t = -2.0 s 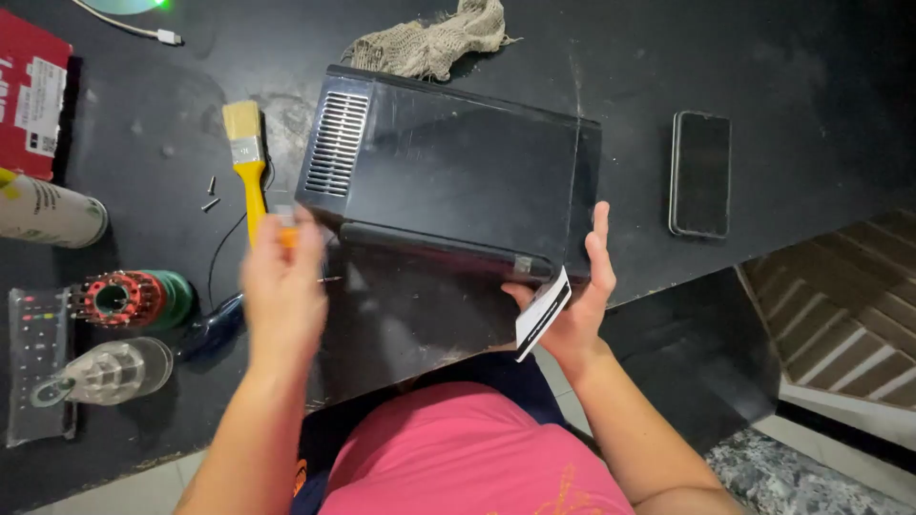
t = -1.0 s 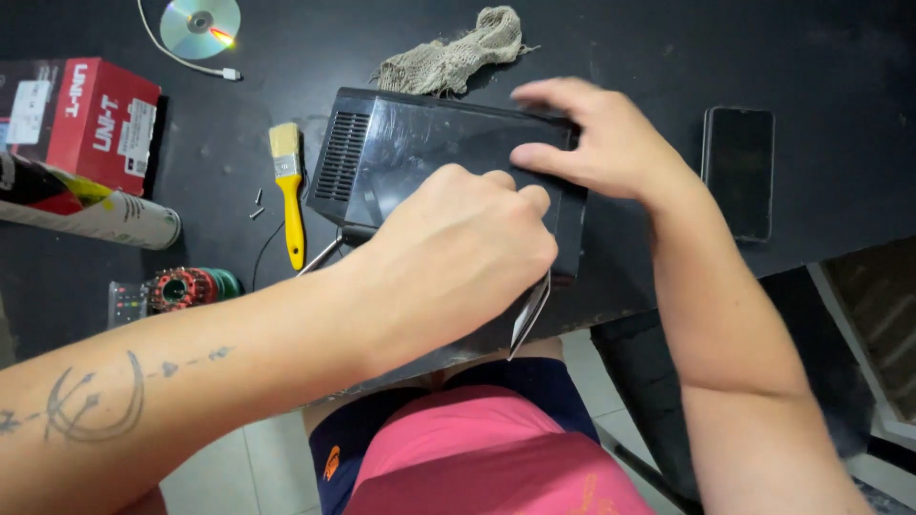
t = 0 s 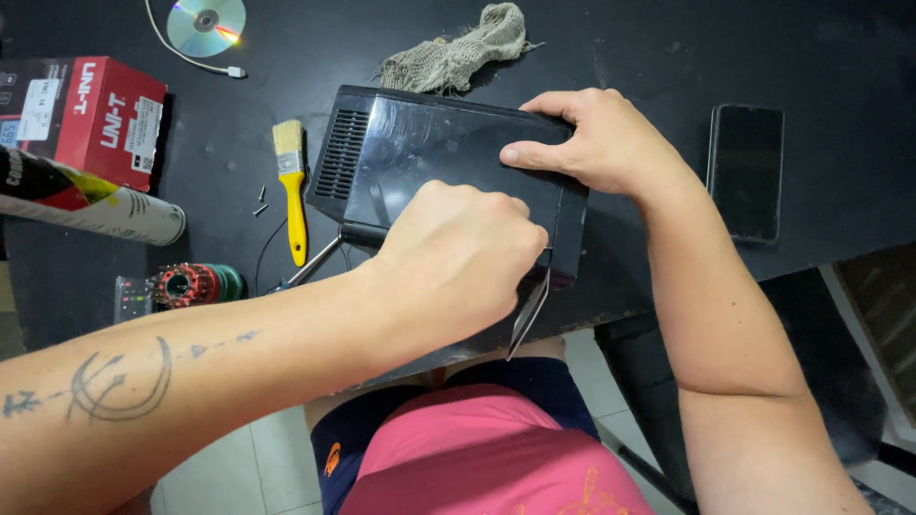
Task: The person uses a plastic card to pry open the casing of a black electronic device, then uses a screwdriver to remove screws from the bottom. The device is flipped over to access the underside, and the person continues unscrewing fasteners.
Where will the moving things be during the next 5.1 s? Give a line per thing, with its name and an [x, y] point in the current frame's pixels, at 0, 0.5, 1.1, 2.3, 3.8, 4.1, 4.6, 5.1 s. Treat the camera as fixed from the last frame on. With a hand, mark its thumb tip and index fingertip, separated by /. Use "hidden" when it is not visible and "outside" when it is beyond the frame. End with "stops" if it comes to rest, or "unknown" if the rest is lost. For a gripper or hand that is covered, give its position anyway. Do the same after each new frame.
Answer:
left hand: [492, 260]/[502, 268] [519, 265]/[511, 271] [497, 238]/[502, 249] [513, 246]/[510, 260] [526, 235]/[536, 236] [506, 232]/[521, 241] [526, 203]/[517, 216] [547, 205]/[538, 240]

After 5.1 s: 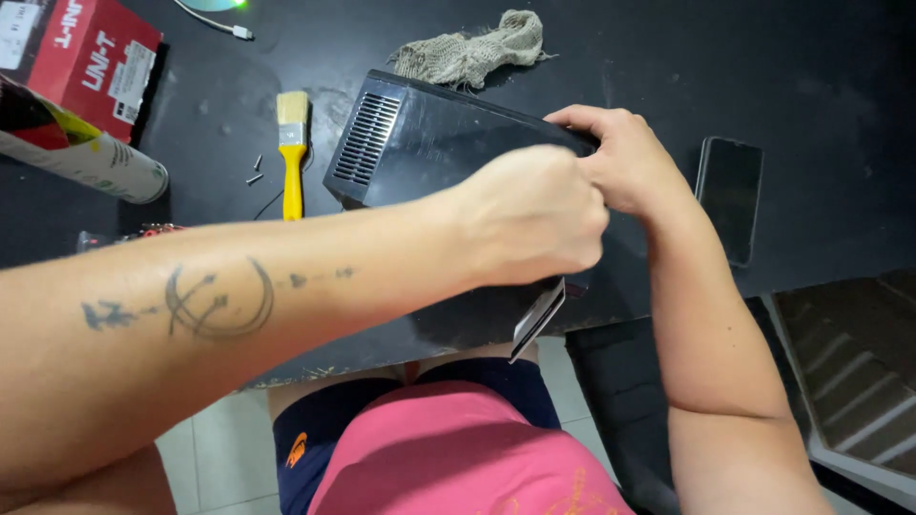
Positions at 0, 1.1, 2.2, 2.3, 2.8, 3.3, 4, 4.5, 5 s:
orange and red screwdriver: hidden hidden hidden hidden [607, 149] [628, 154] [634, 159] [627, 159] [626, 157]
left hand: [574, 208]/[557, 242] [607, 199]/[606, 195] unknown
right hand: [541, 158]/[544, 128] [563, 149]/[547, 125] [566, 197]/[568, 177] [575, 191]/[572, 180] [581, 184]/[572, 178] [594, 189]/[582, 180] [601, 192]/[585, 180] stops

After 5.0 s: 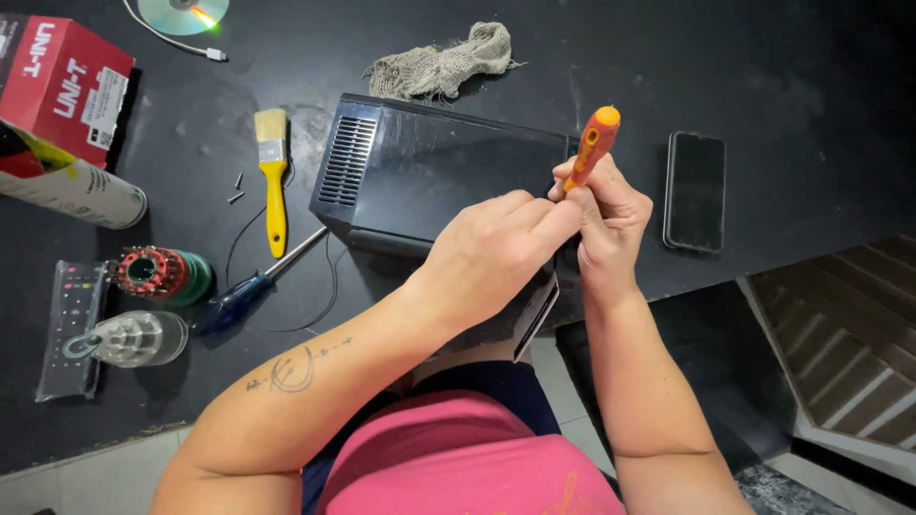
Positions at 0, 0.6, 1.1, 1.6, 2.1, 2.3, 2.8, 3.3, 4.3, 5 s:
orange and red screwdriver: [591, 150] [592, 150] [610, 150] [628, 138] [547, 218] [514, 225] hidden hidden hidden hidden
left hand: [550, 216]/[560, 224] [539, 202]/[548, 210] [531, 203]/[551, 209] [492, 187]/[520, 187] [535, 229]/[513, 223] [504, 223]/[494, 230] [508, 220]/[507, 229] [518, 234]/[520, 240] [565, 175]/[555, 205] [608, 175]/[595, 184]
right hand: [570, 186]/[550, 176] [569, 187]/[554, 172] [579, 185]/[561, 174] [590, 174]/[579, 156] [552, 210]/[547, 216] [625, 139]/[591, 131] [582, 151]/[561, 141] [589, 152]/[564, 142] [575, 168]/[572, 149] [567, 184]/[566, 168]

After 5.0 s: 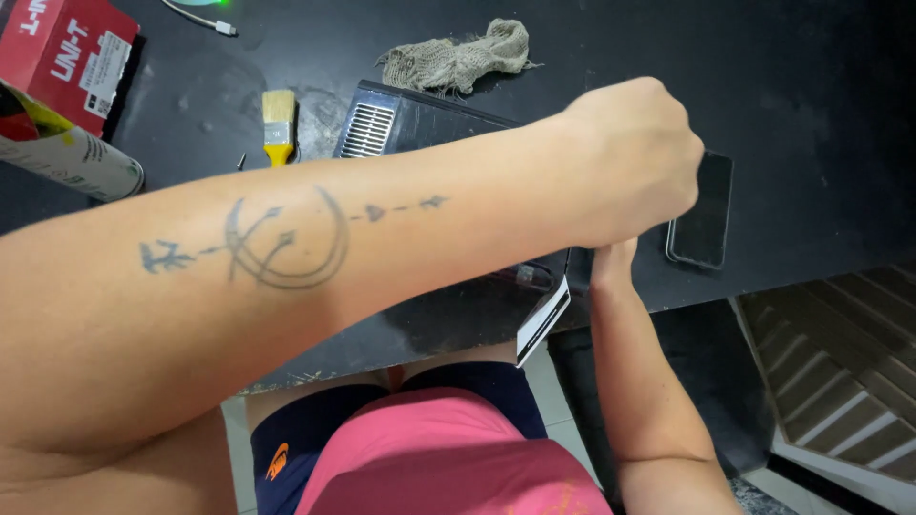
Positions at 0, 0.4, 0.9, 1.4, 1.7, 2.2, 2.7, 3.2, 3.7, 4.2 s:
orange and red screwdriver: hidden hidden hidden [515, 170] [515, 195] [536, 151] [539, 161] [539, 166] [536, 170] hidden
small silver screw: hidden hidden hidden [510, 209] [528, 195] [556, 173] [599, 164] [593, 174] [580, 183] hidden
left hand: [627, 188]/[613, 197] [591, 194]/[582, 211] [586, 181]/[572, 208] [514, 176]/[488, 167] [509, 211]/[507, 190] [541, 169]/[531, 161] [544, 160]/[524, 161] [542, 164]/[525, 166] [545, 178]/[527, 176] [567, 187]/[575, 213]
right hand: [585, 194]/[583, 179] [582, 214]/[580, 198] [562, 222]/[567, 201] [610, 195]/[594, 202] [618, 168]/[613, 164] [543, 187]/[581, 127] [596, 155]/[620, 148] [582, 168]/[603, 165] [640, 139]/[627, 133] [601, 165]/[584, 147]

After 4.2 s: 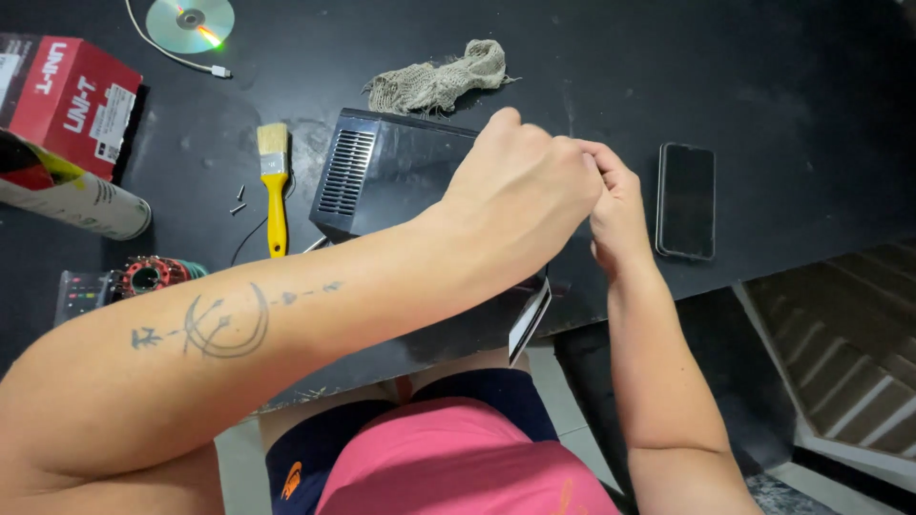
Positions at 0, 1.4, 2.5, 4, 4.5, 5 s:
left hand: [542, 185]/[552, 209] [511, 206]/[531, 192] [592, 164]/[580, 178] [600, 157]/[587, 163] [608, 147]/[607, 153] [618, 161]/[612, 151]
right hand: [577, 163]/[559, 147] [590, 158]/[568, 146] [581, 166]/[574, 141] [566, 211]/[573, 202] [561, 225]/[552, 219] [604, 197]/[587, 199]

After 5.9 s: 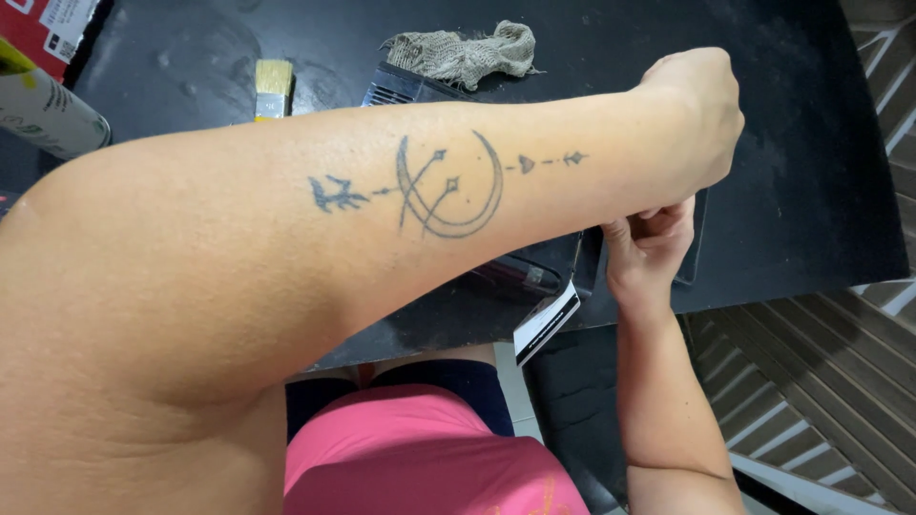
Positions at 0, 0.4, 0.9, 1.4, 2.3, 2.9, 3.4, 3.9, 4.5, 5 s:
left hand: [665, 166]/[651, 161] [665, 164]/[651, 160] [660, 161]/[651, 159] [659, 162]/[649, 156] [658, 159]/[655, 149] [655, 158]/[653, 143] [663, 150]/[666, 149] [673, 161]/[677, 162] [585, 162]/[585, 151] [563, 206]/[556, 230]
right hand: [607, 209]/[636, 187] [602, 217]/[632, 176] [608, 207]/[609, 187] [625, 192]/[612, 189] [638, 198]/[593, 194] [597, 196]/[575, 185] [616, 199]/[587, 205] [617, 192]/[605, 199] [675, 185]/[662, 193] [655, 166]/[643, 169]

